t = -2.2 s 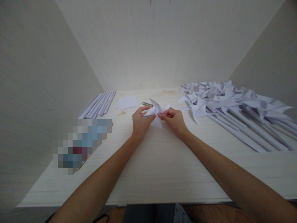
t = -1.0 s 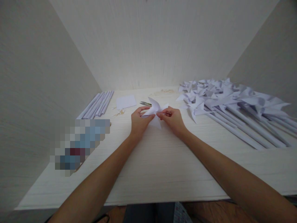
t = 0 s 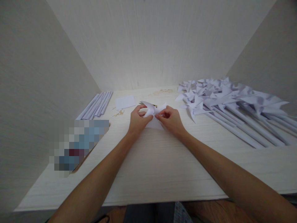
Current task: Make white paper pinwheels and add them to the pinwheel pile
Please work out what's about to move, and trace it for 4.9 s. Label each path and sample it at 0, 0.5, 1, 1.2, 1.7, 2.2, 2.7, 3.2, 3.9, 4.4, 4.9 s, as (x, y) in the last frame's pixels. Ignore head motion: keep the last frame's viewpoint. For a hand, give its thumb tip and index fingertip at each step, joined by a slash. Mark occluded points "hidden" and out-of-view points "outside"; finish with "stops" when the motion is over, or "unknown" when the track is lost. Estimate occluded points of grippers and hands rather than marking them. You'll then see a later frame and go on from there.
left hand: (154, 116)/(148, 108) (153, 120)/(148, 107) (153, 121)/(150, 109) (152, 118)/(147, 108) (148, 111)/(144, 110) (151, 113)/(147, 114) (152, 113)/(148, 109) (152, 114)/(147, 107) (153, 114)/(148, 107) stops
right hand: (156, 115)/(159, 118) (156, 118)/(159, 121) (156, 119)/(159, 121) (156, 117)/(157, 113) (154, 122)/(151, 119) (152, 114)/(153, 116) (155, 113)/(155, 117) (156, 113)/(156, 117) (155, 114)/(155, 118) stops

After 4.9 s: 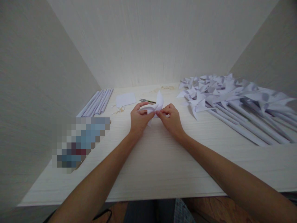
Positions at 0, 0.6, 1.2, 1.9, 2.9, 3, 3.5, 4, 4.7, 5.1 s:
white paper pinwheel head: (156, 109) (155, 109) (155, 110) (155, 110) (155, 108) (154, 108) (152, 134) (144, 138) (145, 135) (146, 132)
left hand: (156, 113)/(149, 104) (153, 111)/(147, 104) (155, 114)/(149, 105) (155, 113)/(147, 105) (153, 110)/(146, 106) (151, 109)/(145, 106) (147, 135)/(151, 124) (138, 137)/(148, 125) (140, 134)/(149, 124) (141, 131)/(148, 120)
right hand: (157, 112)/(158, 116) (159, 110)/(167, 106) (156, 113)/(165, 105) (157, 112)/(167, 104) (161, 107)/(167, 104) (168, 102)/(169, 105) (153, 107)/(156, 110) (127, 105)/(130, 106) (126, 110)/(125, 112) (131, 107)/(130, 106)

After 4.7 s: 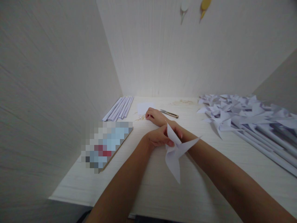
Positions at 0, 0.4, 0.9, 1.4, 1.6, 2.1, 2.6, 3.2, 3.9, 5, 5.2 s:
white paper pinwheel head: (178, 148) (176, 144) (169, 134) (172, 133) (173, 131) (175, 119) (181, 123) stops
thin wooden toothpick: (144, 116) (150, 114) (186, 123) (195, 121) (194, 123) (188, 123) (187, 123) hidden hidden hidden hidden
left hand: (175, 146)/(180, 137) (174, 143)/(177, 133) (168, 133)/(170, 124) (171, 134)/(172, 124) (172, 131)/(172, 122) (174, 120)/(167, 116) (179, 125)/(173, 120) (181, 126)/(175, 121) (182, 127)/(176, 121) (180, 129)/(173, 117) (180, 129)/(174, 118)
right hand: (148, 118)/(147, 120) (155, 117)/(155, 115) (189, 122)/(189, 120) (195, 120)/(198, 122) (195, 122)/(198, 123) (191, 124)/(190, 123) (189, 126)/(186, 125) (185, 128)/(184, 133) stops

